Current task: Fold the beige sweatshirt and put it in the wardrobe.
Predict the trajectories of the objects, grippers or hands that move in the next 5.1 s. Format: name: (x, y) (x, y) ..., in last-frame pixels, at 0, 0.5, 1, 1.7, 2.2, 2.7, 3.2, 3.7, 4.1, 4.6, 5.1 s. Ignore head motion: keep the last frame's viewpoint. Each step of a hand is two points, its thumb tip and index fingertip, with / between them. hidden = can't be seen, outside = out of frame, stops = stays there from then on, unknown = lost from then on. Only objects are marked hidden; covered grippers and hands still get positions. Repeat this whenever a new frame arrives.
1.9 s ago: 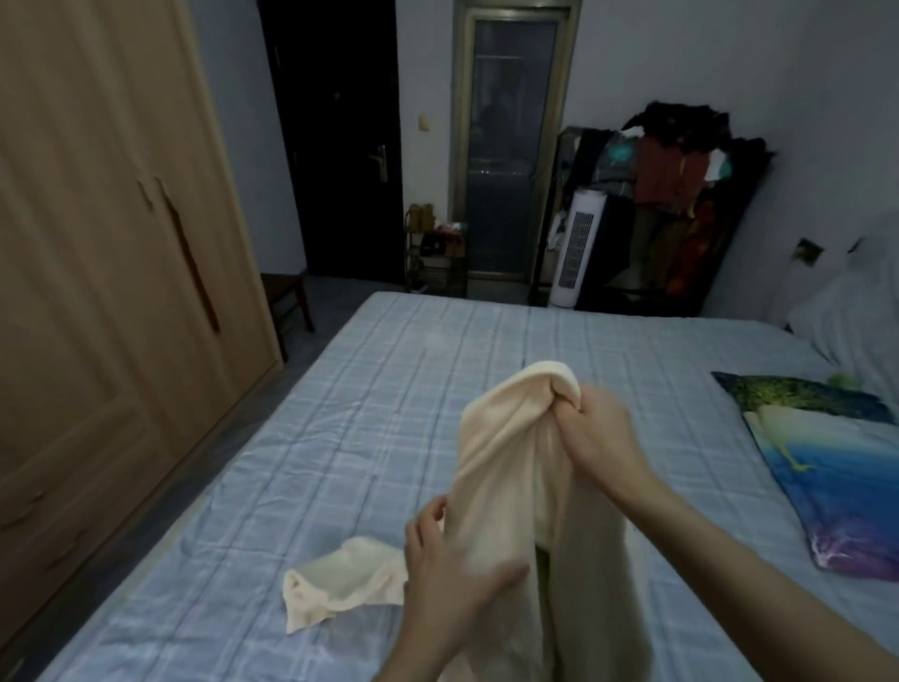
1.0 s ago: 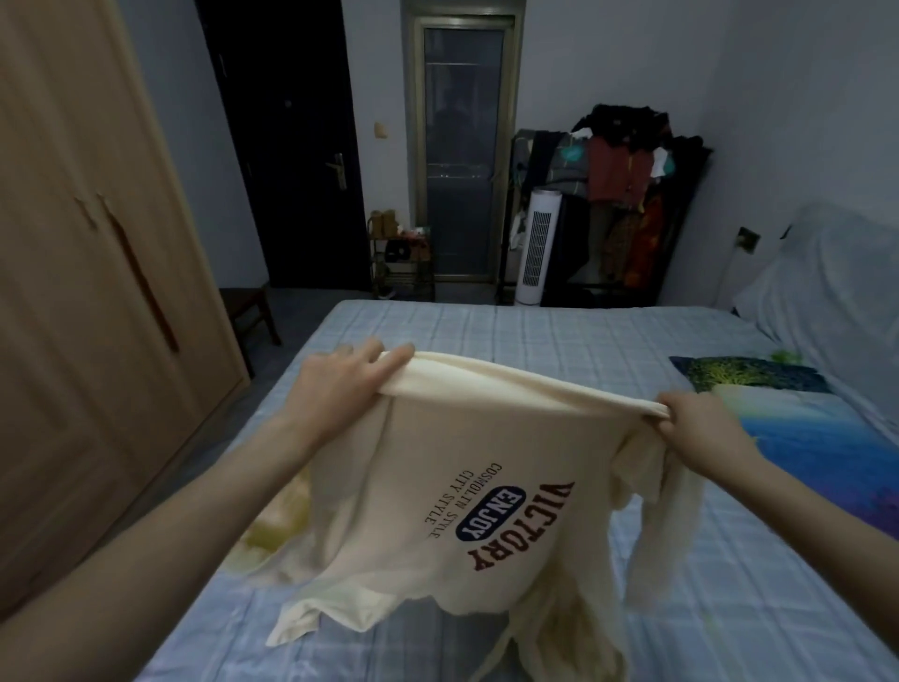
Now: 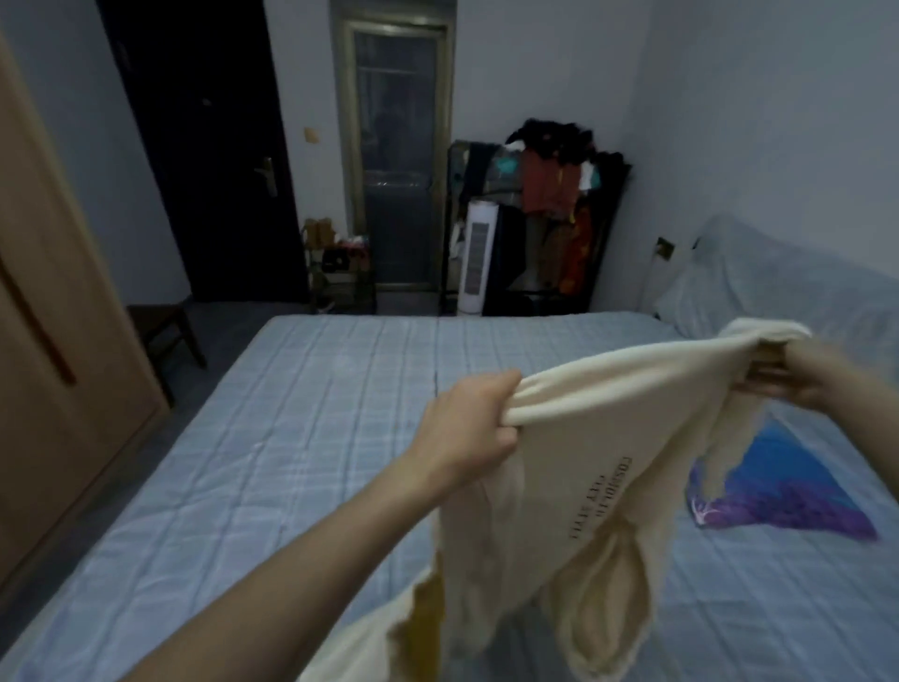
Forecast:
beige hooded sweatshirt: (576, 485) (446, 431) (343, 590) (331, 611) outside outside outside outside outside (379, 676) (407, 671)
right hand: (759, 358)/(742, 352) (418, 294)/(419, 275) outside outside outside outside outside outside (530, 681)/(569, 678) (568, 638)/(583, 629) outside/(654, 671)

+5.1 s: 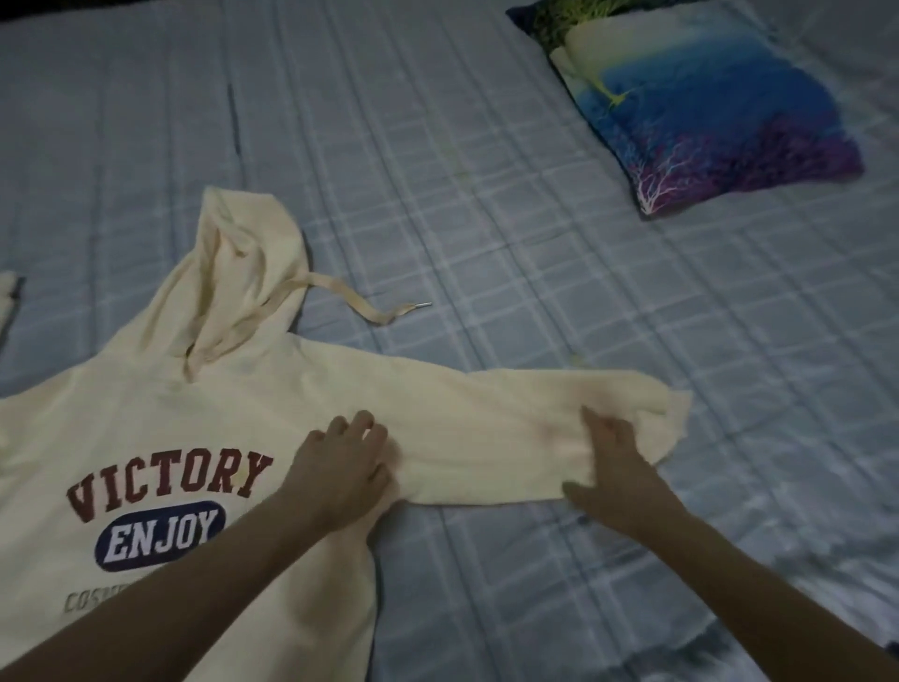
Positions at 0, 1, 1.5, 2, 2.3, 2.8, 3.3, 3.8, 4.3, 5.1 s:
beige hooded sweatshirt: (190, 555) (197, 547) (27, 612) (88, 578) (68, 535) (54, 521) (51, 515) outside (92, 546) (145, 528)
left hand: (387, 464)/(379, 444) (507, 472)/(500, 473) (212, 411)/(228, 402) outside outside outside outside outside outside/(20, 439) (74, 396)/(107, 383)
right hand: (568, 480)/(585, 412) (677, 360)/(683, 373) (213, 463)/(180, 423) (87, 507)/(28, 454) outside/(32, 453) (2, 459)/(39, 445) outside outside (211, 397)/(218, 387) (216, 438)/(248, 373)

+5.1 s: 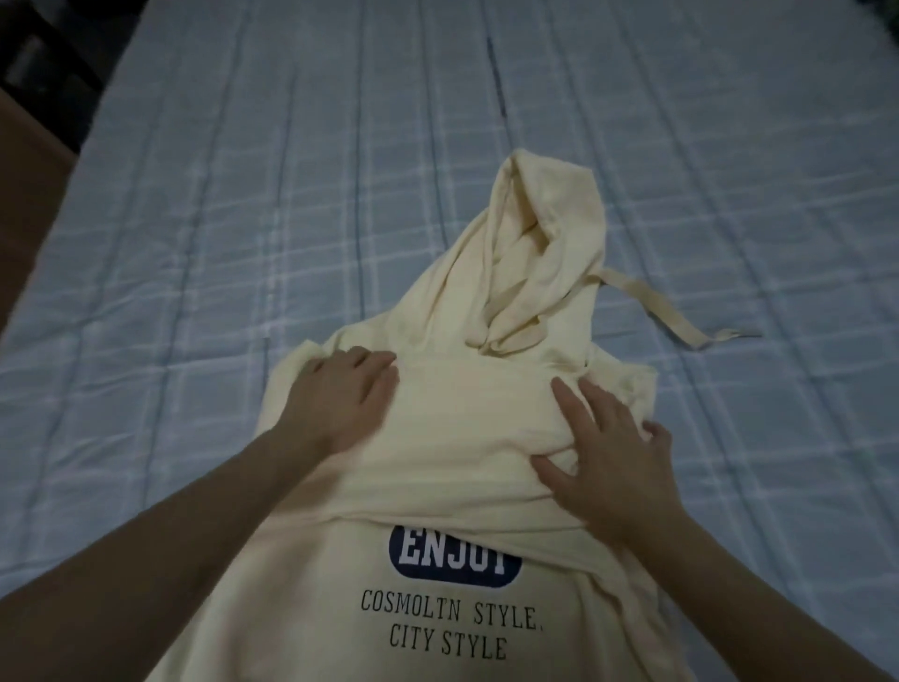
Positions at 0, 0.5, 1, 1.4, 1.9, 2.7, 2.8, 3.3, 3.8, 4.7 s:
beige hooded sweatshirt: (449, 541) (464, 502) (472, 488) (466, 463) (470, 453) (451, 533) (451, 549) (449, 581) (461, 549) (453, 546)
left hand: (388, 371)/(391, 355) (360, 323)/(361, 318) (447, 396)/(460, 361) (447, 397)/(461, 360) (445, 396)/(459, 356) (385, 278)/(461, 310) (420, 308)/(447, 319) (386, 445)/(392, 386) (468, 430)/(475, 390) (479, 412)/(492, 378)
right hand: (534, 456)/(561, 383) (587, 427)/(607, 388) (538, 417)/(532, 368) (591, 278)/(589, 260) (576, 165)/(571, 172) (574, 348)/(519, 292) (547, 448)/(496, 387) (576, 441)/(540, 404) (544, 438)/(528, 404) (536, 360)/(521, 348)

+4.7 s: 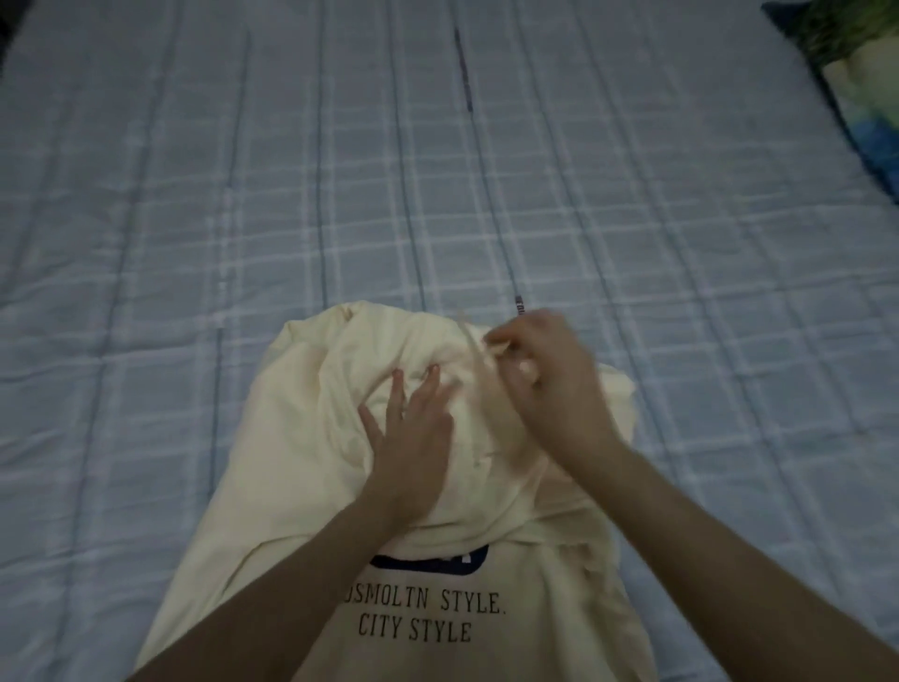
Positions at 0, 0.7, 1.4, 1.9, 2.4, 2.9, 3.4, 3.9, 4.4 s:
beige hooded sweatshirt: (421, 534) (421, 542) (428, 538) (440, 523) (385, 680) (399, 662) (416, 649) (422, 633) (408, 639)
left hand: (447, 405)/(459, 372) (380, 321)/(353, 290) (323, 354)/(319, 315) (324, 284)/(340, 236) (138, 636)/(190, 605) (161, 524)/(169, 516) (223, 453)/(226, 462) (241, 417)/(220, 423) (301, 641)/(314, 563)
right hand: (504, 356)/(490, 344) (515, 364)/(527, 337) (567, 390)/(558, 343) (643, 343)/(680, 290) outside (612, 617)/(648, 599) (618, 561)/(639, 577) (640, 511)/(647, 531) (541, 648)/(571, 579)

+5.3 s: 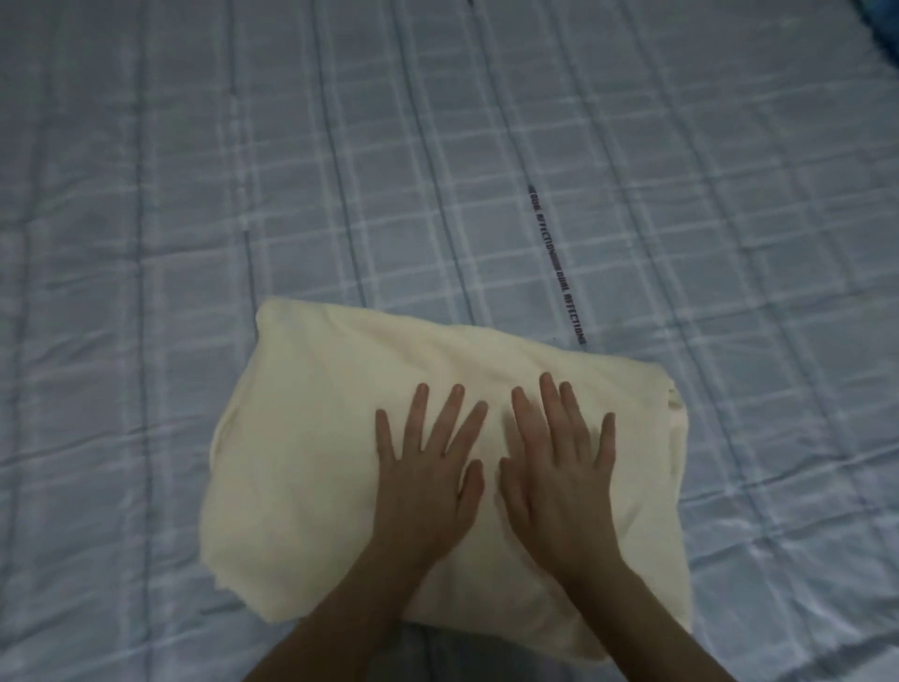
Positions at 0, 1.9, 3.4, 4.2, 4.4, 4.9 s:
beige hooded sweatshirt: (452, 475) (299, 477) (308, 428) (299, 430) (321, 421) (142, 555)
left hand: (472, 467)/(476, 409) (154, 510)/(218, 455) (303, 439)/(269, 390) (452, 518)/(373, 447) (437, 560)/(363, 450) (143, 605)/(125, 396)
right hand: (508, 463)/(518, 397) (309, 279)/(296, 304) (318, 350)/(293, 297) (467, 399)/(369, 378) (464, 446)/(375, 384) (294, 452)/(177, 336)

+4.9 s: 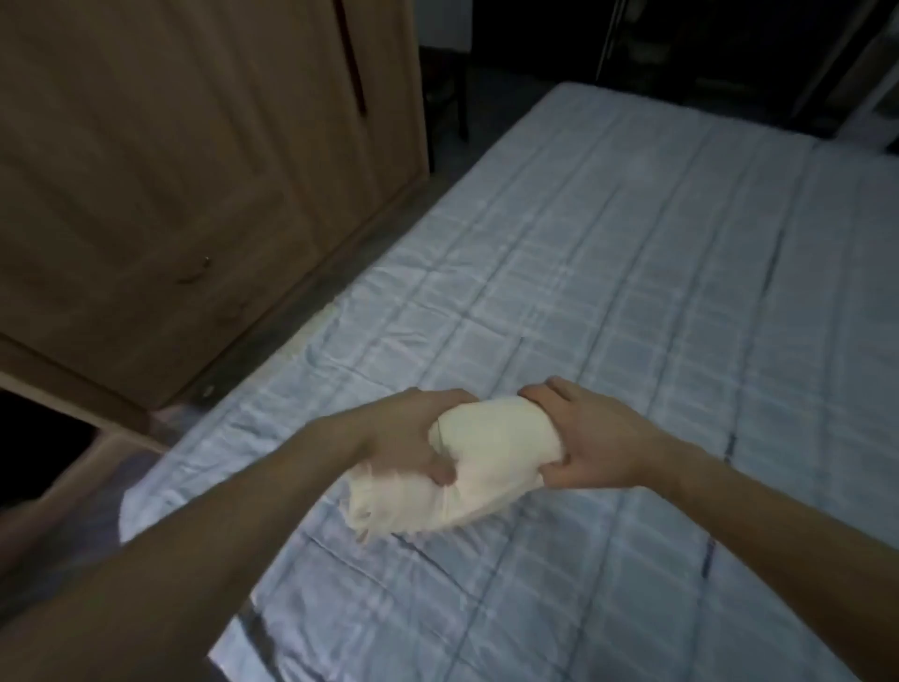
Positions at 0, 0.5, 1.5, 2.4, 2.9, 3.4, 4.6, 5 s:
beige hooded sweatshirt: (457, 467) (60, 438) hidden hidden hidden hidden outside outside
left hand: (456, 484)/(486, 407) outside/(73, 179) unknown
right hand: (534, 477)/(518, 400) (237, 338)/(178, 185) unknown

